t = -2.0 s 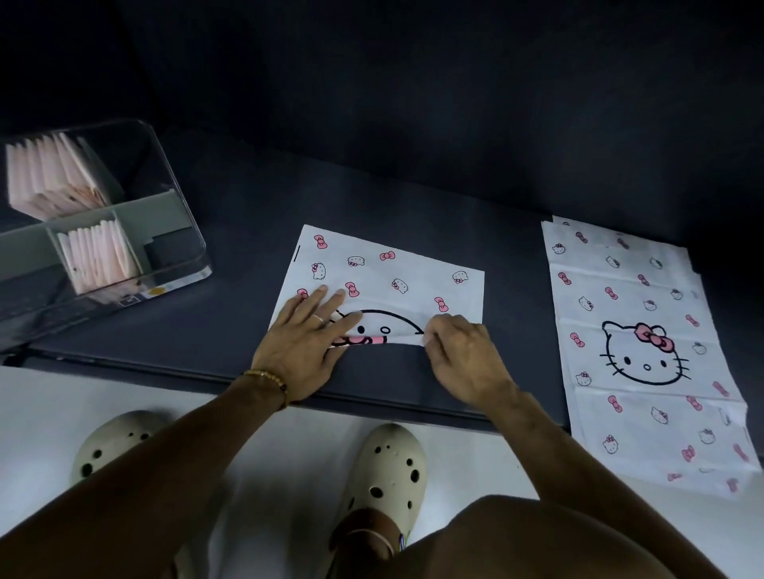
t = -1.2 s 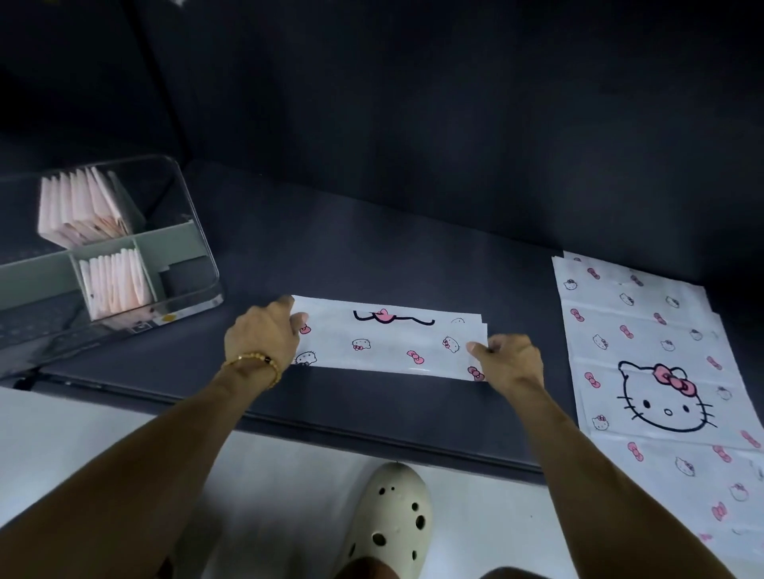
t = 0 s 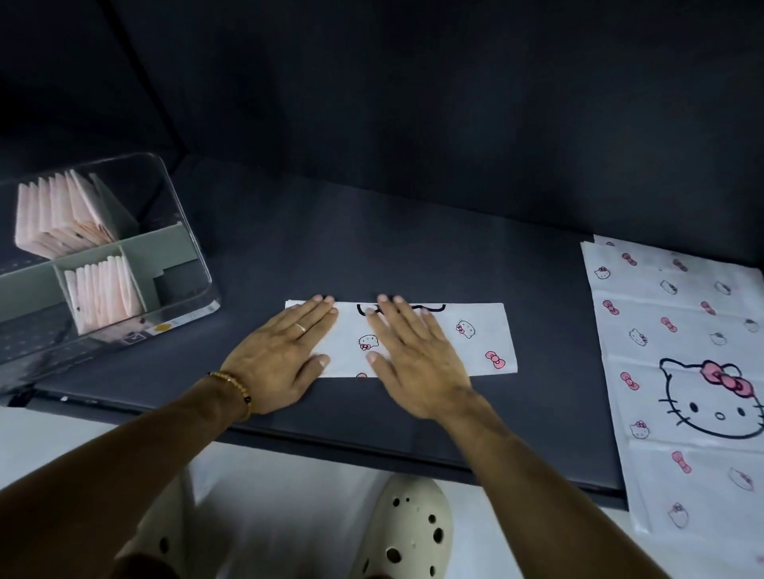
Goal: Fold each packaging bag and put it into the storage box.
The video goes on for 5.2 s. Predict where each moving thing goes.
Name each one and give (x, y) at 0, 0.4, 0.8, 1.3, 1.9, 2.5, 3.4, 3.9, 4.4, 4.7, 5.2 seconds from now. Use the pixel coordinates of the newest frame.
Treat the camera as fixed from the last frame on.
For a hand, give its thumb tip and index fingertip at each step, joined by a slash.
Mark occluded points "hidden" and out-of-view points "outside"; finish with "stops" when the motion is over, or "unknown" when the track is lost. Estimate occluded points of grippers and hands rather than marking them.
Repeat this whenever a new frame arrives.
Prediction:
white Hello Kitty packaging bag: (400, 339) (396, 340) (399, 331) (380, 330) (363, 336) (364, 346) (383, 345) (364, 380) (360, 365) (356, 358) (371, 361)
left hand: (327, 353)/(331, 303) (322, 378)/(340, 336) (331, 344)/(352, 331) (354, 374)/(359, 370) (342, 339)/(324, 357) (341, 350)/(340, 320) (388, 368)/(377, 293) (367, 386)/(364, 356) (331, 361)/(320, 375) (329, 339)/(314, 345) (358, 361)/(362, 316)
right hand: (376, 351)/(376, 308) (448, 347)/(454, 303) (420, 347)/(432, 310) (404, 354)/(395, 371) (403, 323)/(411, 328) (402, 324)/(411, 317) (396, 380)/(422, 335) (390, 412)/(383, 380) (391, 368)/(397, 370) (385, 346)/(401, 368) (390, 363)/(396, 328)

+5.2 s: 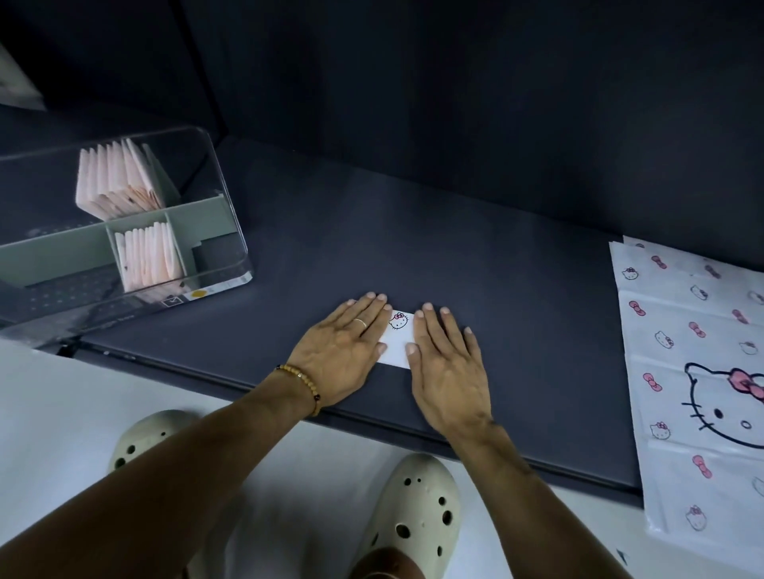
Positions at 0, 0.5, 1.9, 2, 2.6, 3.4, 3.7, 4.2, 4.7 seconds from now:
white Hello Kitty packaging bag: (395, 338) (392, 340) (136, 234) (107, 220) (94, 198) (120, 198) stops
white Hello Kitty packaging bag: (714, 400) (714, 400) (714, 400) (714, 400) (714, 400) (714, 400) (714, 400) (713, 401) (546, 324)
clear storage box with green dividers: (112, 229) (112, 229) (111, 235) (102, 232) (210, 207) stops
left hand: (381, 340)/(387, 298) (380, 331)/(400, 298) outside outside (92, 280)/(88, 262) (268, 315)/(275, 301) (469, 352)/(481, 340) (582, 379)/(592, 376) (472, 335)/(481, 331)
right hand: (412, 345)/(419, 312) (414, 345)/(420, 313) (106, 212)/(85, 224) (68, 197)/(38, 209) (31, 210)/(46, 233) (410, 246)/(400, 241) (712, 401)/(688, 395) (715, 457)/(705, 446) (510, 440)/(551, 371)

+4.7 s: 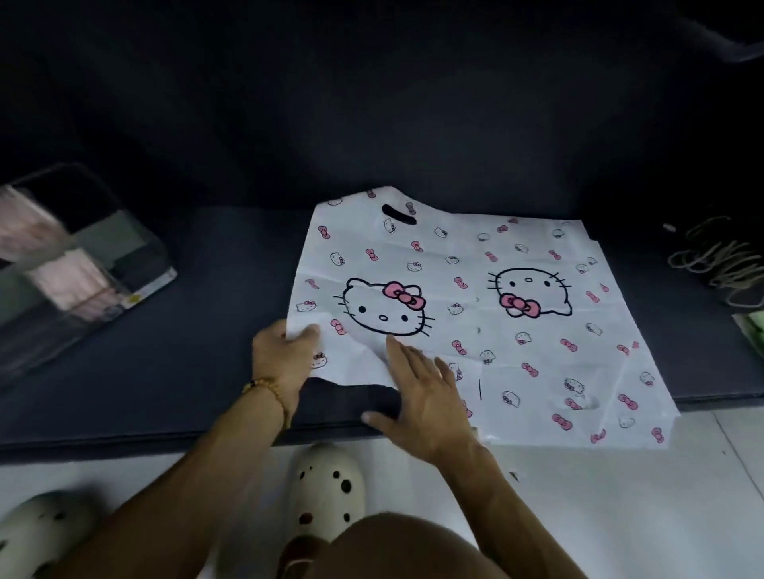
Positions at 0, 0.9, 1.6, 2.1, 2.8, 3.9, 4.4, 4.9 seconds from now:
white Hello Kitty packaging bag: (384, 301) (320, 308) (301, 318) (303, 324) (309, 330) (302, 319) (302, 312) (303, 344)
left hand: (314, 327)/(319, 322) (221, 325)/(228, 326) (198, 320)/(201, 319) (260, 346)/(254, 320) (274, 359)/(259, 315) (271, 385)/(274, 331) (245, 342)/(246, 349) (201, 322)/(188, 316)
right hand: (365, 407)/(389, 339) (400, 288)/(409, 301) (381, 313)/(377, 318) (381, 308)/(386, 323) (369, 336)/(379, 308) (350, 368)/(347, 362) (373, 353)/(358, 356) (375, 338)/(385, 357)

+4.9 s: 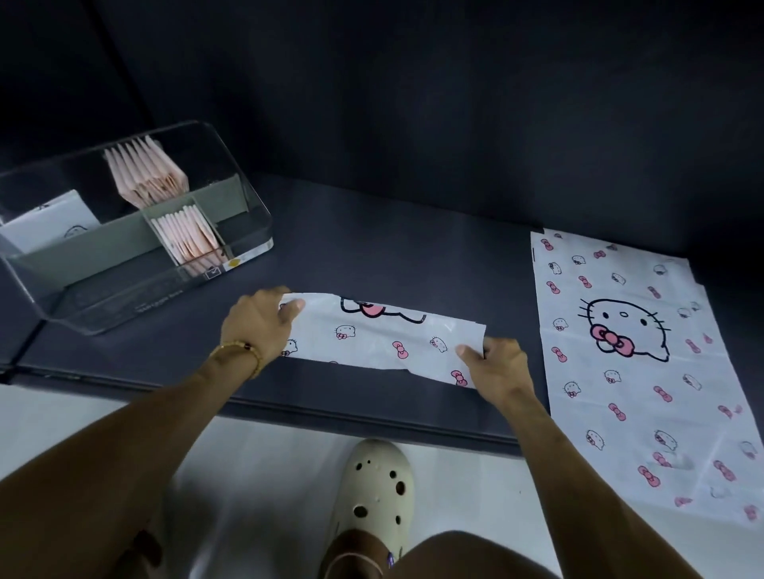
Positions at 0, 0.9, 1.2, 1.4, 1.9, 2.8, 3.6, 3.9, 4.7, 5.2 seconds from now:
white Hello Kitty packaging bag: (382, 337) (381, 346) (381, 344) (372, 344) (374, 343) (361, 308) (363, 323) (367, 329) (359, 322) (376, 337)
left hand: (297, 297)/(283, 288) (321, 338)/(317, 298) (321, 337)/(315, 302) (321, 335)/(316, 298) (322, 334)/(317, 294) (320, 352)/(315, 341) (333, 322)/(319, 328) (350, 330)/(364, 300) (384, 345)/(412, 313) (369, 338)/(363, 285)
right hand: (461, 346)/(471, 368) (460, 348)/(477, 333) (333, 347)/(335, 312) (385, 352)/(385, 317) (381, 368)/(388, 345) (370, 343)/(375, 361) (395, 316)/(399, 325) (395, 313)/(406, 317) (402, 360)/(418, 327) (401, 366)/(411, 330)

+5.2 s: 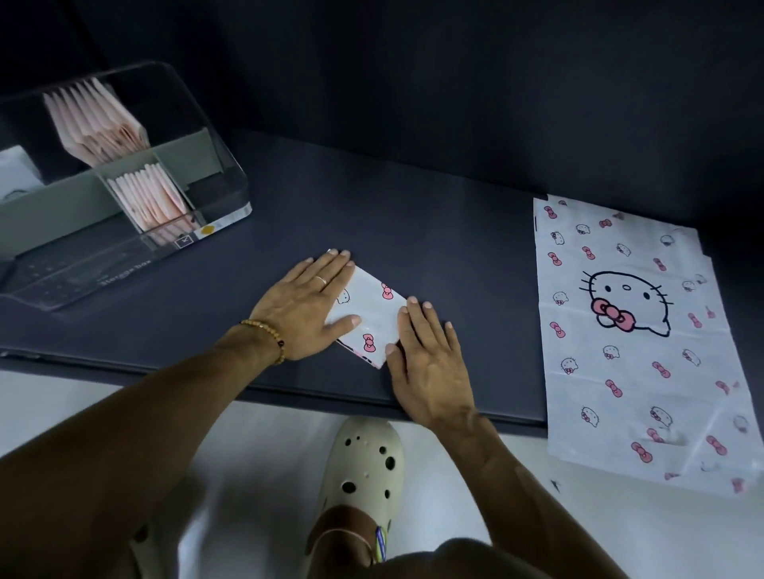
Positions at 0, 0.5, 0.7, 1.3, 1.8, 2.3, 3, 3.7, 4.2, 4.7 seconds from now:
white Hello Kitty packaging bag: (17, 172) (17, 172) (17, 172) (17, 172) (17, 172) (17, 172) (17, 172) (17, 172) (17, 172) outside
white Hello Kitty packaging bag: (364, 313) (341, 320) (343, 315) (351, 306) (355, 301) (345, 294) (347, 301) (327, 314) (92, 197) (0, 119)
left hand: (356, 313)/(350, 255) (333, 354)/(337, 324) (338, 374)/(333, 335) (320, 310)/(310, 332) (329, 278)/(308, 292) (371, 315)/(385, 287) (312, 278)/(324, 243) (322, 298)/(308, 295) (26, 194)/(7, 186) outside
right hand: (390, 344)/(402, 305) (377, 372)/(369, 341) (369, 365)/(366, 335) (370, 326)/(377, 312) (378, 302)/(394, 288) (379, 319)/(393, 284) (374, 320)/(391, 285) (362, 303)/(363, 295) (108, 166)/(83, 187) (14, 105)/(4, 109)

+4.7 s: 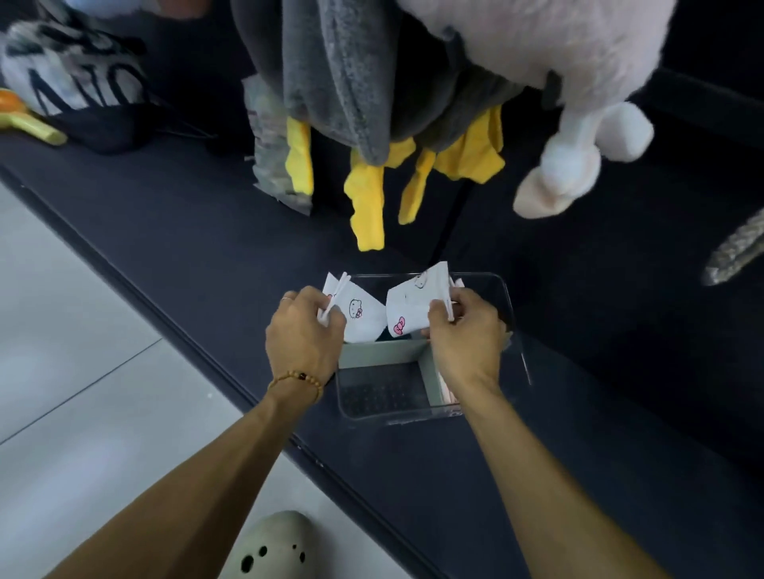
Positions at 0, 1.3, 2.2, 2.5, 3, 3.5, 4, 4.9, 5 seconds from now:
white Hello Kitty packaging bag: (418, 301) (385, 317) stops
white Hello Kitty packaging bag: outside outside outside outside outside outside (616, 577) (619, 570) (617, 569)
left hand: (329, 305)/(328, 307) (609, 532)/(625, 531) outside outside outside (610, 512)/(602, 531) (554, 511)/(527, 496) outside/(596, 549) outside/(593, 548)
right hand: (440, 302)/(431, 301) outside outside outside outside outside outside outside outside

